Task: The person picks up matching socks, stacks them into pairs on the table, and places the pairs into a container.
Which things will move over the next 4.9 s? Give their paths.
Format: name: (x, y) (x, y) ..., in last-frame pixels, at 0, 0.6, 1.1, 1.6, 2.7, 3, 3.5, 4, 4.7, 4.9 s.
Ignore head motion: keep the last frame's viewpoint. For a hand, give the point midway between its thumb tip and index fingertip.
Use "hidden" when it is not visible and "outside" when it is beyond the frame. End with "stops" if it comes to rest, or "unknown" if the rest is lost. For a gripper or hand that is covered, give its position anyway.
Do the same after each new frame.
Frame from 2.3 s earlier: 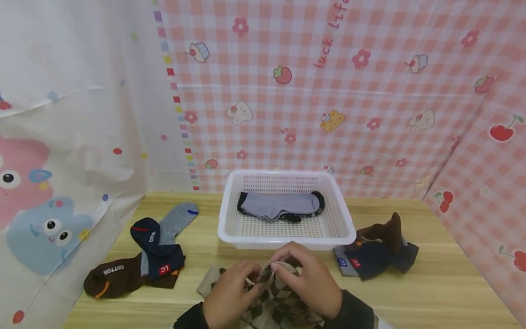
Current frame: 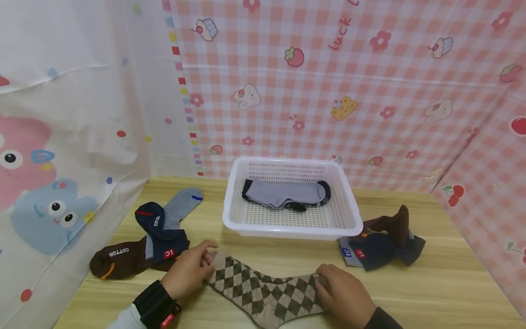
beige argyle sock: (267, 294) (269, 288) (267, 288) (266, 288) (272, 289) (271, 295) (276, 276) (283, 229) (289, 179) (288, 182)
beige argyle sock: (267, 310) (266, 314) (268, 315) (268, 315) (271, 315) (271, 320) (276, 297) (285, 247) hidden hidden
left hand: (217, 253) (215, 253) (238, 260) (251, 283) (229, 259) (223, 267) (218, 257) (222, 214) (244, 152) (247, 151)
right hand: (312, 276) (317, 277) (289, 274) (281, 291) (316, 276) (318, 282) (325, 266) (335, 220) (328, 164) (321, 165)

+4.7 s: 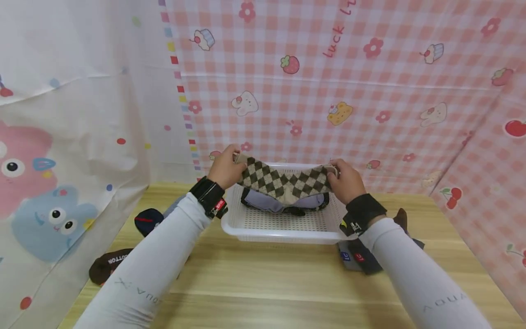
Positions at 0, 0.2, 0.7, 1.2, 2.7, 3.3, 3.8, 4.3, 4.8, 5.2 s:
beige argyle sock: (286, 183) (285, 186) (287, 195) (287, 197) (279, 198) stops
navy sock with red stripe: (148, 222) (148, 222) (148, 222) (148, 222) (148, 222) (148, 222) (151, 231) (153, 233) (152, 235) (158, 237)
left hand: (243, 157) (246, 156) (256, 178) (263, 180) (269, 175) (195, 210) (179, 233) (178, 236) (174, 237) (173, 227)
right hand: (325, 167) (319, 168) (314, 173) (300, 183) (289, 178) (296, 205) (277, 239) (270, 247) stops

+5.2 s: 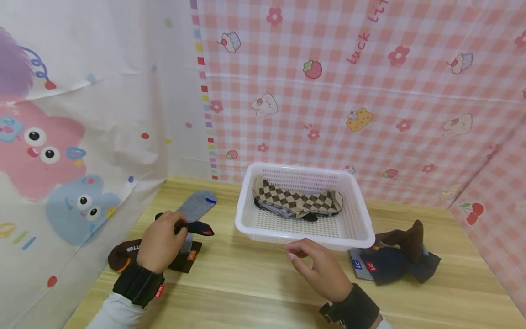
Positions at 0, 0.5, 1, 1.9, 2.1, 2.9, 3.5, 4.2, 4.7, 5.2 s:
navy sock with red stripe: (192, 228) (221, 253) (269, 275) (270, 275) (261, 269) (254, 251) (276, 294) (273, 293) (287, 291) (294, 288)
left hand: (190, 222) (222, 231) (261, 252) (266, 249) (253, 236) (227, 216) (246, 265) (261, 281) (260, 288) (267, 263)
right hand: (284, 249) (273, 256) (276, 260) (267, 270) (265, 272) (286, 253) (303, 275) (272, 287) (295, 297) (327, 276)

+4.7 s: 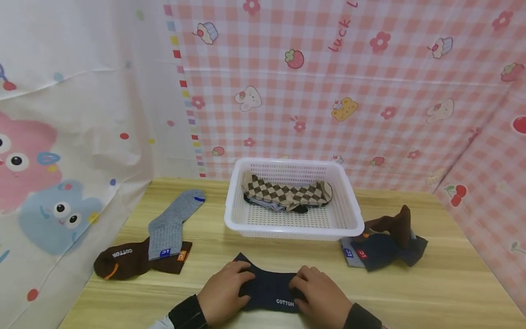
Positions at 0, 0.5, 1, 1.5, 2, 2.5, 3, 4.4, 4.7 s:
navy sock with red stripe: (383, 250) (383, 250) (380, 250) (379, 250) (388, 251) (371, 256) (286, 274) (253, 248) (247, 249)
left hand: (252, 284) (259, 259) (255, 250) (254, 248) (255, 249) (263, 254) (283, 271) (234, 227) (219, 216)
right hand: (288, 291) (319, 267) (381, 251) (386, 248) (391, 237) (375, 236) (302, 254) (279, 253) (282, 253)

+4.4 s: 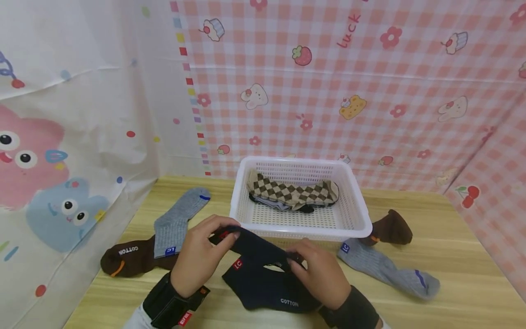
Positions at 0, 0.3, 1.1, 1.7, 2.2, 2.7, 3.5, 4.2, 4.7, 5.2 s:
navy sock with red stripe: (259, 249) (253, 249) (266, 277) (270, 285) (269, 285) (262, 288) (273, 287) (274, 292) (271, 305) (276, 285)
left hand: (239, 226) (225, 215) (240, 238) (244, 250) (248, 249) (259, 268) (249, 276) (247, 264) (243, 281) (241, 266)
right hand: (285, 254) (288, 253) (298, 259) (305, 272) (293, 263) (261, 274) (302, 285) (313, 279) (316, 289) (322, 270)

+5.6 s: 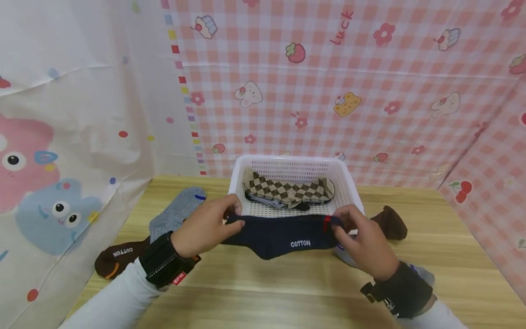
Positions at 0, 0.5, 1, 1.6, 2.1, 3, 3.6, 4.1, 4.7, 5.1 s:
navy sock with red stripe: (278, 234) (289, 166) (294, 185) (290, 189) stops
left hand: (242, 217) (260, 148) (265, 169) (273, 181) (272, 190) (211, 186) (181, 244) (179, 245) (169, 222) (174, 199)
right hand: (328, 219) (330, 158) (321, 169) (302, 180) (300, 188) (313, 181) (310, 233) (306, 237) (305, 238) (303, 240)

